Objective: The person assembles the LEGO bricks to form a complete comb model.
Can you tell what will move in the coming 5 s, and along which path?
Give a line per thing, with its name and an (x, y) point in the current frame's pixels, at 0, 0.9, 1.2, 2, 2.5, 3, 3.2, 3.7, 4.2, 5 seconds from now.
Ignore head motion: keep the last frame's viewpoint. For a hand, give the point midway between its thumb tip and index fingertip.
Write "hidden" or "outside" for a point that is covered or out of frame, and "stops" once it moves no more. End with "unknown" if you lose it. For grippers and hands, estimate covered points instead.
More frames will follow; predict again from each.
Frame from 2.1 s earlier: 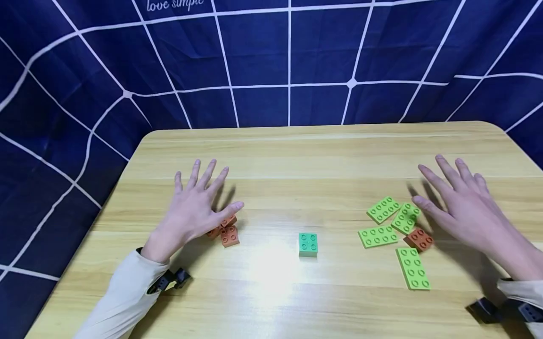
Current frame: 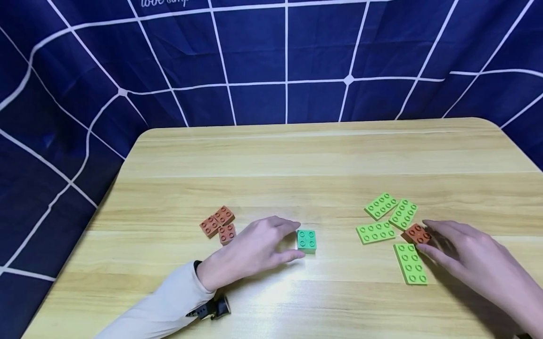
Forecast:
brown 2x2 brick: (417, 235) (418, 235) (422, 231) (400, 222) (385, 221) (366, 223) (362, 222) (350, 229) (339, 231) (320, 231)
right hand: (432, 238) (435, 239) (441, 234) (413, 224) (397, 223) (378, 221) (374, 221) (363, 228) (350, 231) (330, 232)

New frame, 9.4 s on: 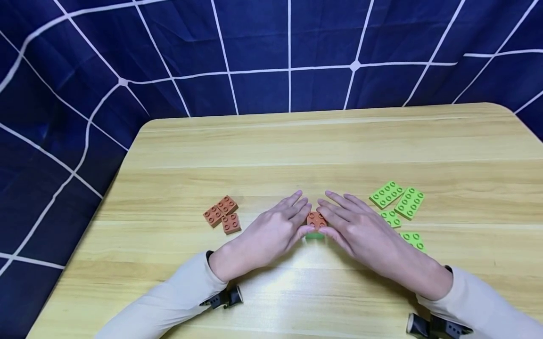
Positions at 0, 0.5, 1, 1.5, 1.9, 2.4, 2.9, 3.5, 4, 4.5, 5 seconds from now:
lime green 2x4 plate: (389, 218) (389, 218) (389, 218) (389, 218) (389, 218) (382, 222) (379, 222) (360, 210) (349, 209) (340, 212) (330, 213)
right hand: (325, 220) (326, 220) (325, 221) (369, 210) (396, 225) (397, 221) (392, 220) (375, 212) (362, 213) (351, 216) (339, 218)

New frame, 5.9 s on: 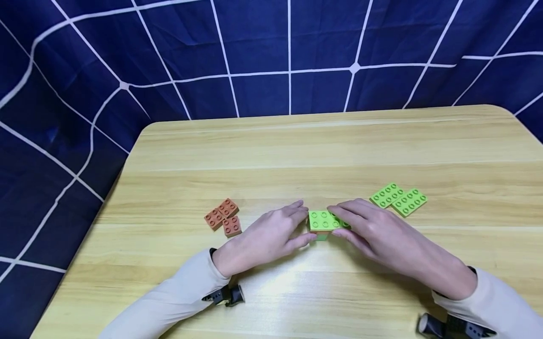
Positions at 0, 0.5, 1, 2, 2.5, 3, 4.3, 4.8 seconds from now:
left hand: (322, 228) (328, 216) (330, 209) (328, 211) (328, 211) (328, 211) (246, 198) (223, 215)

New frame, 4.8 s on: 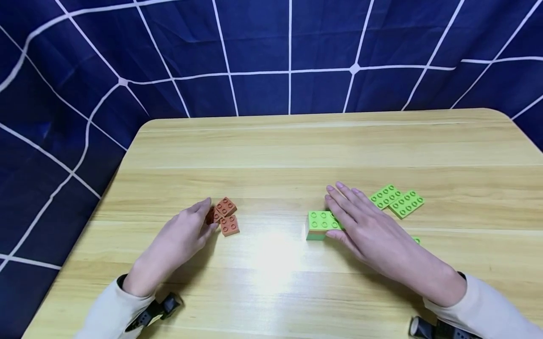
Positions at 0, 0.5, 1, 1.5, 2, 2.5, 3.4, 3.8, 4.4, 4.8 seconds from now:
brown 2x2 brick: (213, 217) (213, 216) (210, 215) (221, 203) (246, 202) (256, 202) (290, 210) (306, 214) (318, 218) (318, 218)
left hand: (220, 214) (222, 226) (218, 220) (233, 206) (256, 209) (265, 210) (303, 209) (320, 215) (330, 221) (328, 219)

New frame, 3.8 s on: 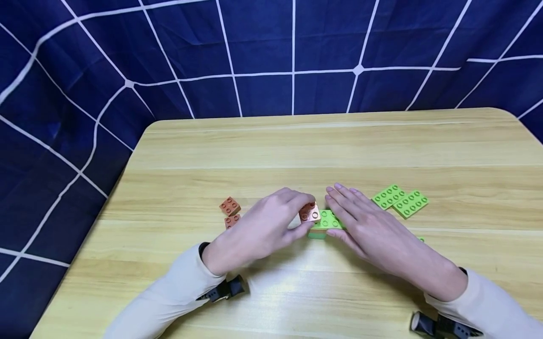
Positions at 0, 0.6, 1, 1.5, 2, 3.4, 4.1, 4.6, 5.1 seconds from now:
brown 2x2 brick: (309, 213) (321, 217) stops
left hand: (323, 214) (334, 220) (332, 218) (331, 215) (326, 209) stops
right hand: (334, 215) (335, 215) (335, 215) (333, 214) (333, 213) (333, 214) (353, 201) (424, 199) (430, 207)

